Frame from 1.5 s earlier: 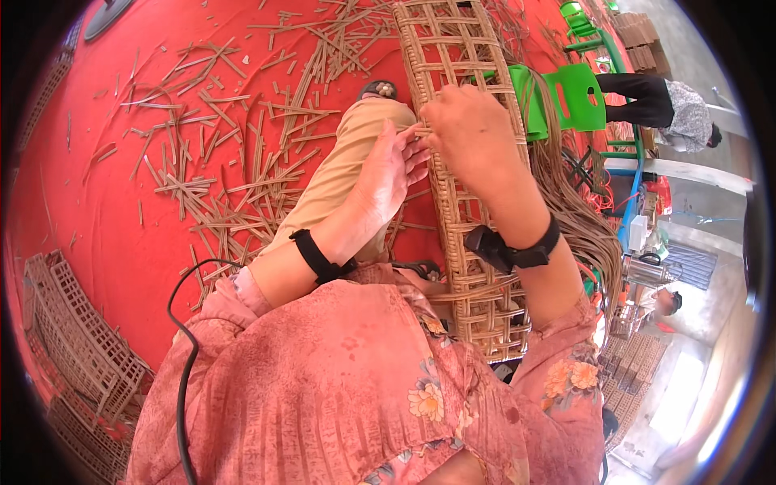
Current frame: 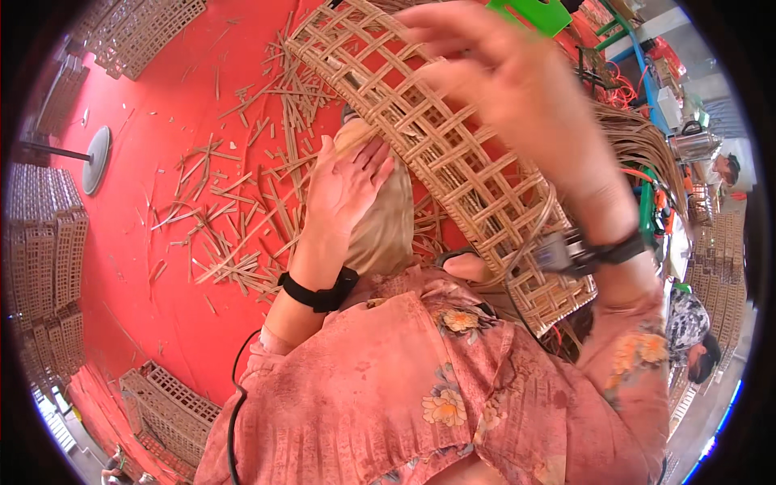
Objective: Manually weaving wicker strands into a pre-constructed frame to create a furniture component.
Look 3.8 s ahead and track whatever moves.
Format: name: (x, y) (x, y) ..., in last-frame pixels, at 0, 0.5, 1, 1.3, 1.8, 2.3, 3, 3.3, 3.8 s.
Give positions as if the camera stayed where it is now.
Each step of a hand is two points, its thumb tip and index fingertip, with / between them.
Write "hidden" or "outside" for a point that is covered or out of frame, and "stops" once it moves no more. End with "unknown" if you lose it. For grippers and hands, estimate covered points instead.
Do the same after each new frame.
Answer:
woven wicker lattice frame: (443, 152) (424, 147) (424, 150) (424, 147) (423, 147) (415, 145) (435, 151) (458, 136) (481, 130)
left hand: (331, 138)/(370, 132) (344, 196)/(356, 198) (351, 142)/(348, 156) (343, 135)/(344, 154) (349, 132)/(354, 149) (334, 137)/(334, 170) (334, 161)/(335, 185) (370, 124)/(364, 148) (390, 75)/(395, 95)
right hand: (423, 78)/(407, 34) (419, 104)/(395, 101) (399, 118)/(382, 112) (394, 115)/(377, 110) (388, 108)/(372, 106) (384, 106)/(369, 108) (575, 184)/(558, 166) (588, 262)/(604, 239) (584, 235)/(602, 221)

